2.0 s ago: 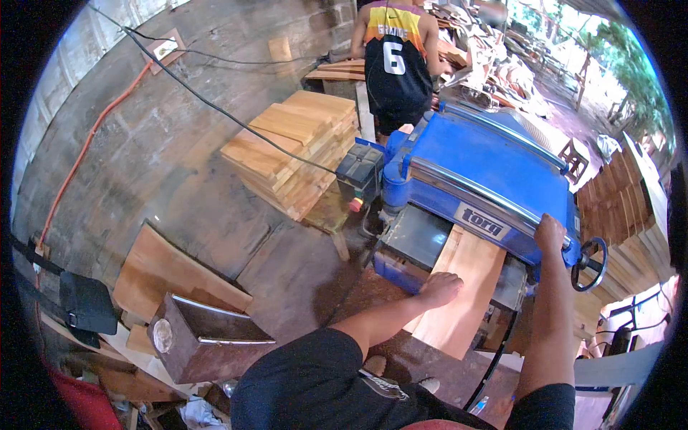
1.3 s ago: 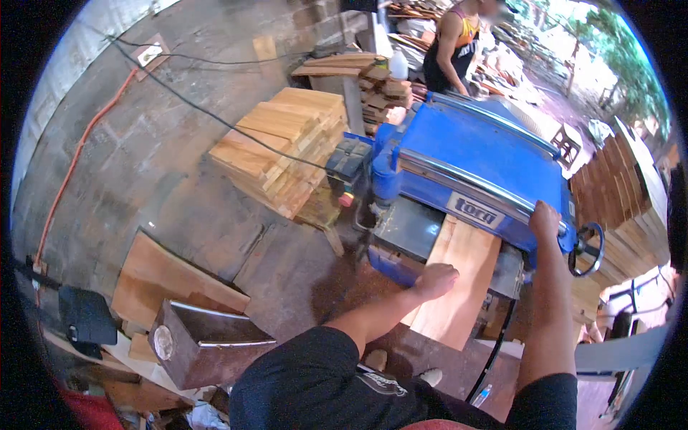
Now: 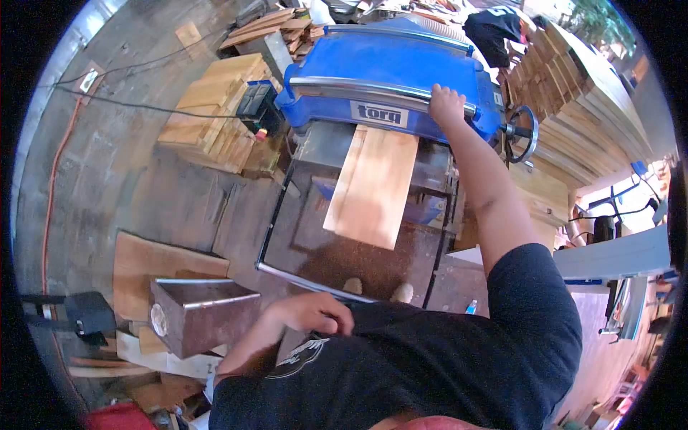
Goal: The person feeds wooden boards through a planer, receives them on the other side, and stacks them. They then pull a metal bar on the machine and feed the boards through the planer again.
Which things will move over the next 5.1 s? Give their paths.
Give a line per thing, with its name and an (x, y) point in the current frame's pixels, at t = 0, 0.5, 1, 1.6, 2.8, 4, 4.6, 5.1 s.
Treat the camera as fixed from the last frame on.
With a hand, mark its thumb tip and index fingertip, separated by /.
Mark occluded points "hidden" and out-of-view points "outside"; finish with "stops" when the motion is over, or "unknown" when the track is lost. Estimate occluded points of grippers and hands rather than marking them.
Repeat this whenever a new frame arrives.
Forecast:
left hand: (334, 334)/(347, 336) (334, 229)/(329, 216) (349, 214)/(351, 209) (352, 215)/(354, 214) stops
right hand: (438, 104)/(437, 95) (366, 260)/(361, 228) (373, 236)/(365, 209) stops

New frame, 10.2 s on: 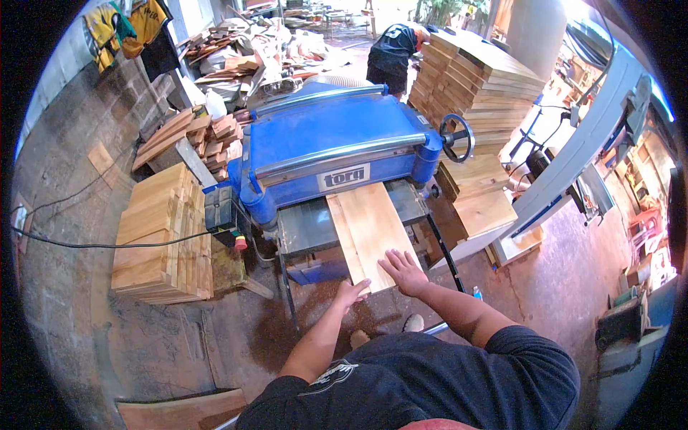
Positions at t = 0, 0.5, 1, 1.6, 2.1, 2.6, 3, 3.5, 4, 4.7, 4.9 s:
light wooden board: (372, 236) (371, 237) (370, 237) (369, 237) (369, 235) (355, 228) (355, 226) (358, 224) (361, 208) stops
left hand: (369, 280)/(367, 282) (369, 280)/(368, 282) (369, 280)/(367, 282) (369, 280)/(367, 280) (371, 279)/(368, 277) (367, 264)/(365, 265) (364, 270)/(366, 278) (336, 348)/(330, 344) (332, 344)/(328, 343) (312, 335)/(290, 321) (307, 333)/(288, 322)

